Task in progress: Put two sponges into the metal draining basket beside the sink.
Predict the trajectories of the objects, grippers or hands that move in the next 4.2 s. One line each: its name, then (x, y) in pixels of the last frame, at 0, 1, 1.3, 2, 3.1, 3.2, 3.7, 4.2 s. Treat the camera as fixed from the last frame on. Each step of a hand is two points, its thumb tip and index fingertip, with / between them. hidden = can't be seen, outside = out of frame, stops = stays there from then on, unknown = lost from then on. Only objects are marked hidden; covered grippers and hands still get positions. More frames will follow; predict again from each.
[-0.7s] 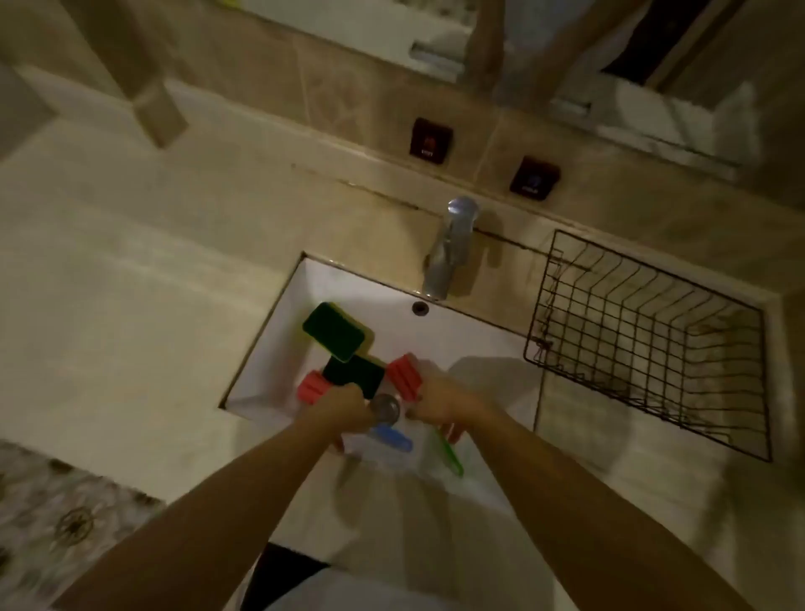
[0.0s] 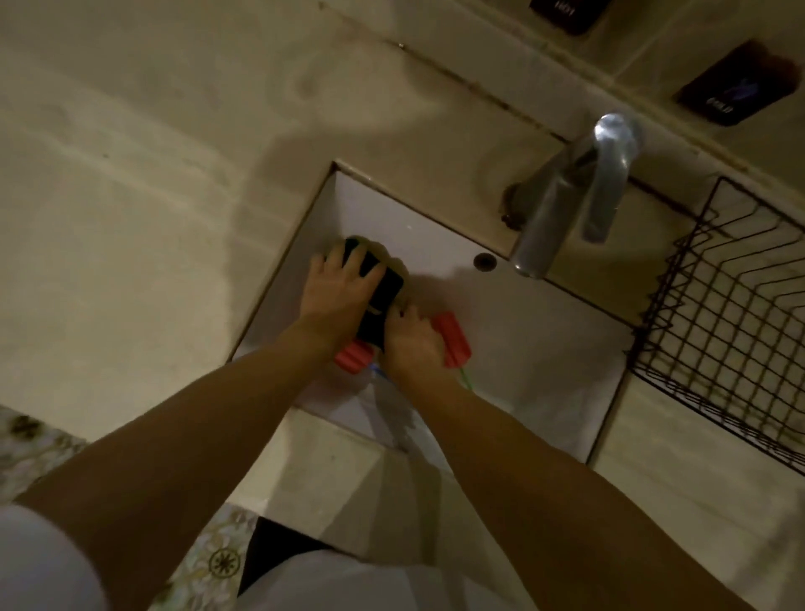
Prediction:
green and yellow sponge: (367, 266) (518, 364) (616, 391) (728, 311) (732, 306) (743, 313) (793, 285) (736, 269)
green and yellow sponge: (375, 324) (614, 490) outside outside outside stops
left hand: (368, 296)/(377, 264) (492, 389)/(488, 308) (573, 408)/(597, 321) (669, 337)/(703, 254) (683, 333)/(714, 255) (695, 339)/(731, 263) (664, 330)/(685, 272) (651, 324)/(675, 271)
right hand: (393, 337)/(398, 308) (562, 451)/(589, 388) (683, 450)/(744, 387) (754, 341)/(775, 292) (702, 352)/(740, 275) (705, 345)/(748, 277) (786, 323)/outside (740, 301)/(759, 262)

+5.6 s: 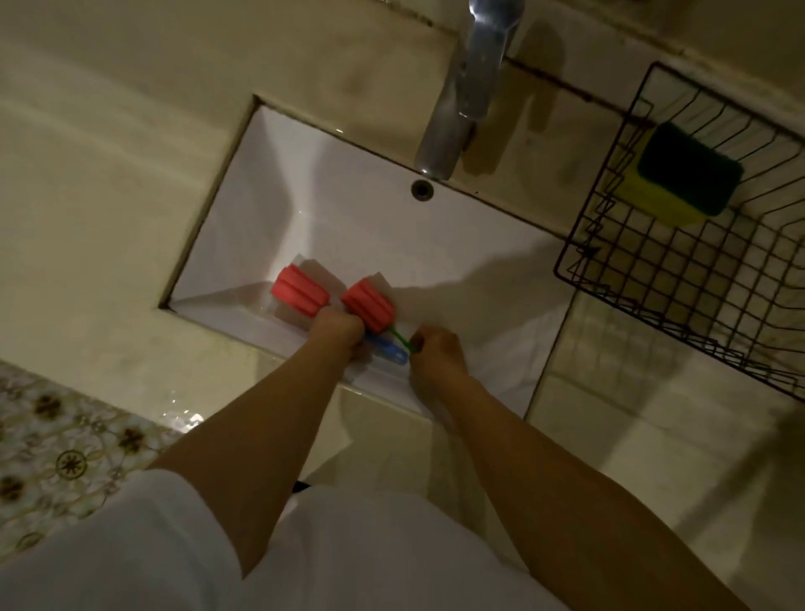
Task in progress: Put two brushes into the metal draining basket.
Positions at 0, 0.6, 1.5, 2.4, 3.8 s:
red sponge brush with blue handle: (336, 316) (354, 314) (654, 303) (674, 280) (694, 291)
red sponge brush with green handle: (395, 334) (420, 310) (704, 244) (685, 241) (699, 249)
left hand: (350, 329)/(350, 326) (381, 319)/(382, 326) (632, 313)/(623, 317) (649, 305)/(647, 316) (613, 318)/(587, 291)
right hand: (419, 355)/(408, 354) (446, 346)/(436, 341) (714, 292)/(708, 271) (705, 268)/(706, 239) (679, 278)/(671, 288)

